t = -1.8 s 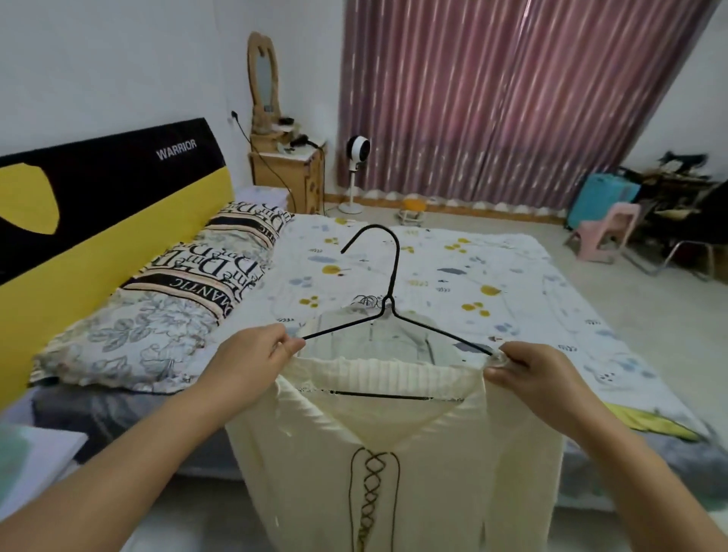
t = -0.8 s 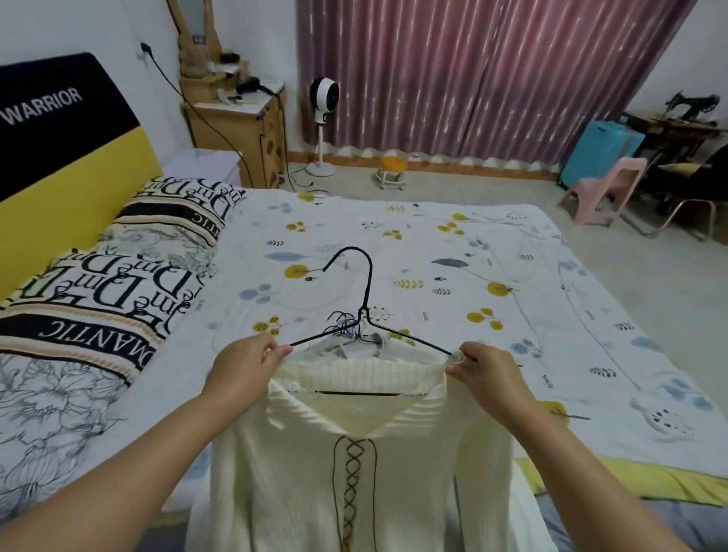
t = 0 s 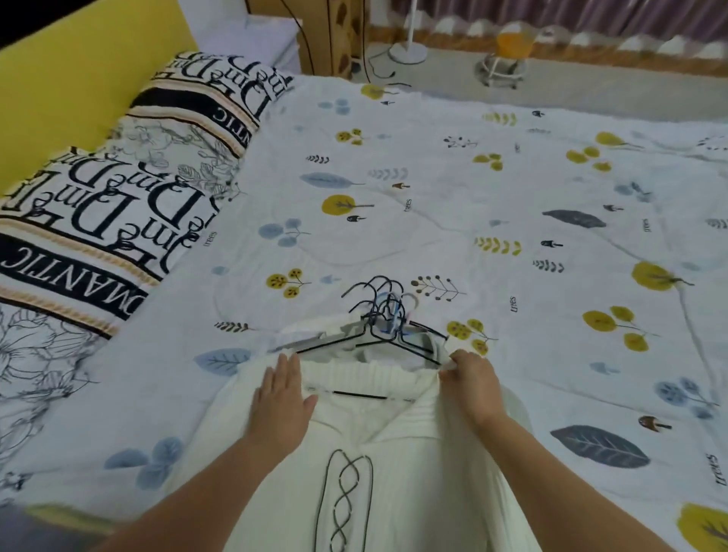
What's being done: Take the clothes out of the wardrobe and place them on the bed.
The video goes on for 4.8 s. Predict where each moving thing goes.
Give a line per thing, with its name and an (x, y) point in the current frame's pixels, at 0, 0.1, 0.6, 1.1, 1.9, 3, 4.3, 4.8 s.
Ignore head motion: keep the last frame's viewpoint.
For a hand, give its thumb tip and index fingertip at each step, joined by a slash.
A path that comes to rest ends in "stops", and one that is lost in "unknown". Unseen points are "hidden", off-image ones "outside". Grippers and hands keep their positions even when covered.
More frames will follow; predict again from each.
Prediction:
cream lace-up sweater on a black hanger: (355, 472) (354, 471) (365, 517) stops
left hand: (313, 386)/(290, 349) (316, 385)/(296, 354) (286, 398)/(277, 387) outside unknown
right hand: (447, 373)/(451, 375) (439, 403)/(446, 380) (410, 408)/(412, 400) (129, 533)/(177, 470) unknown

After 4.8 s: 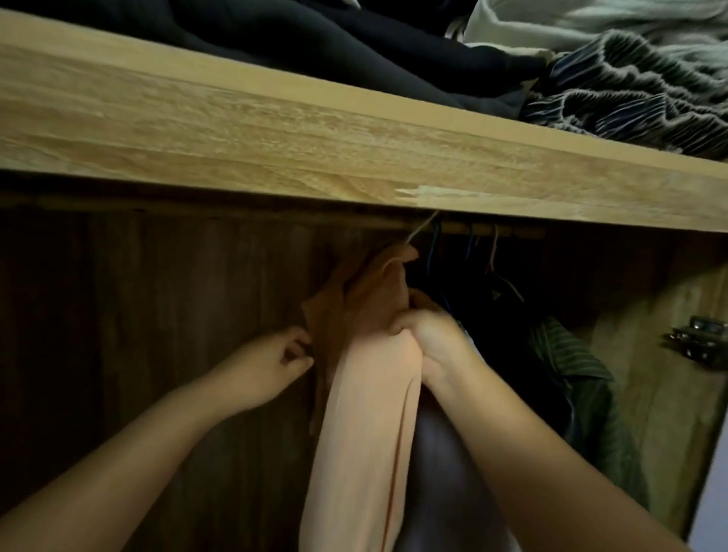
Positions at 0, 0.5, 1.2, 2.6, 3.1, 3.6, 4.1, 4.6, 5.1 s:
peach blazer on a teal hanger: (362, 432) (406, 469) hidden hidden hidden hidden hidden hidden hidden
left hand: (315, 353)/(320, 335) (330, 309)/(337, 296) outside unknown
right hand: (381, 332)/(375, 291) (468, 454)/(416, 383) unknown

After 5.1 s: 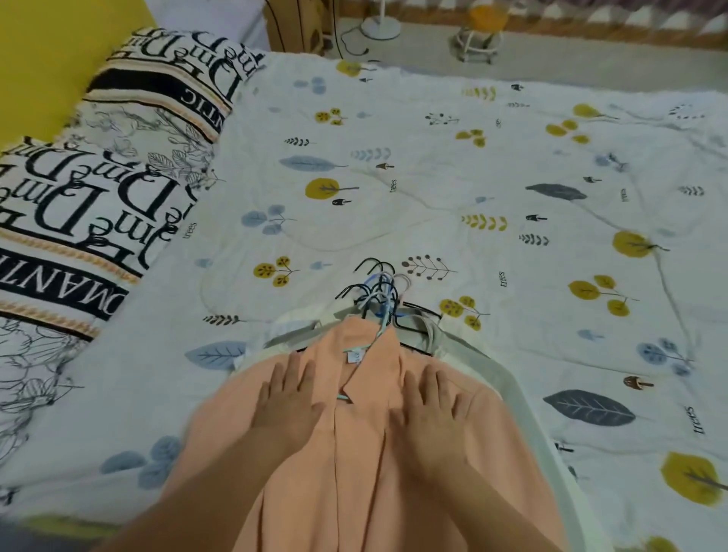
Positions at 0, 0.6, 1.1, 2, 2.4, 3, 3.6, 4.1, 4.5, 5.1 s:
peach blazer on a teal hanger: (355, 461) (321, 533) stops
left hand: (321, 395)/(308, 354) (264, 445)/(263, 421) unknown
right hand: (397, 403)/(409, 370) (370, 440)/(367, 430) outside unknown

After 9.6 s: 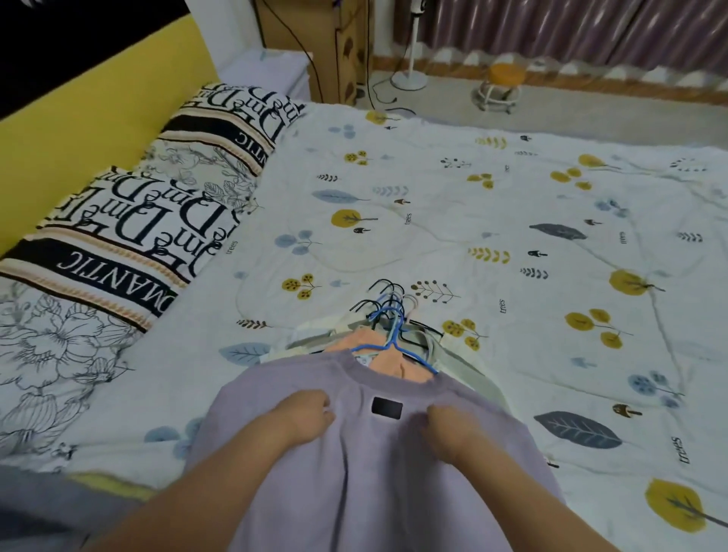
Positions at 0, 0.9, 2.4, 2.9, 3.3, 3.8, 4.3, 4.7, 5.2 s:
right hand: (428, 421)/(431, 416) outside unknown

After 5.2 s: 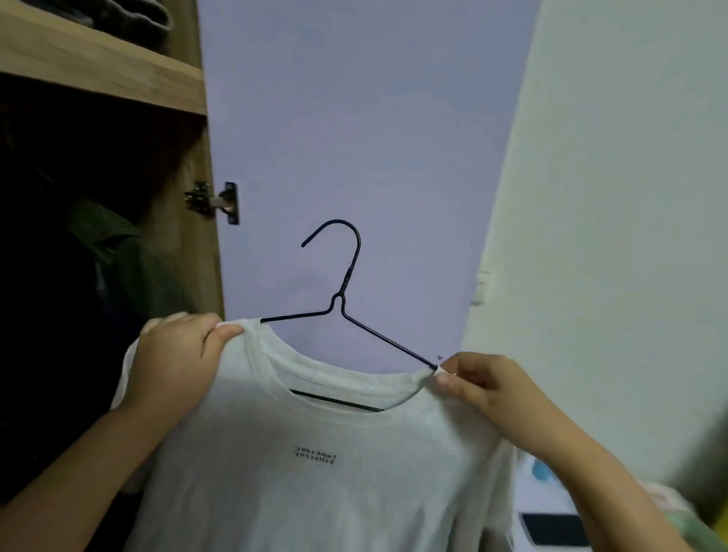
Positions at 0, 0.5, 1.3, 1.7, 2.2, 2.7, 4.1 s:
white T-shirt on a black hanger: (324, 484) outside hidden hidden hidden hidden hidden
left hand: (229, 322)/(210, 357) (521, 401)/(486, 413) outside unknown
right hand: (424, 377)/(437, 399) outside unknown

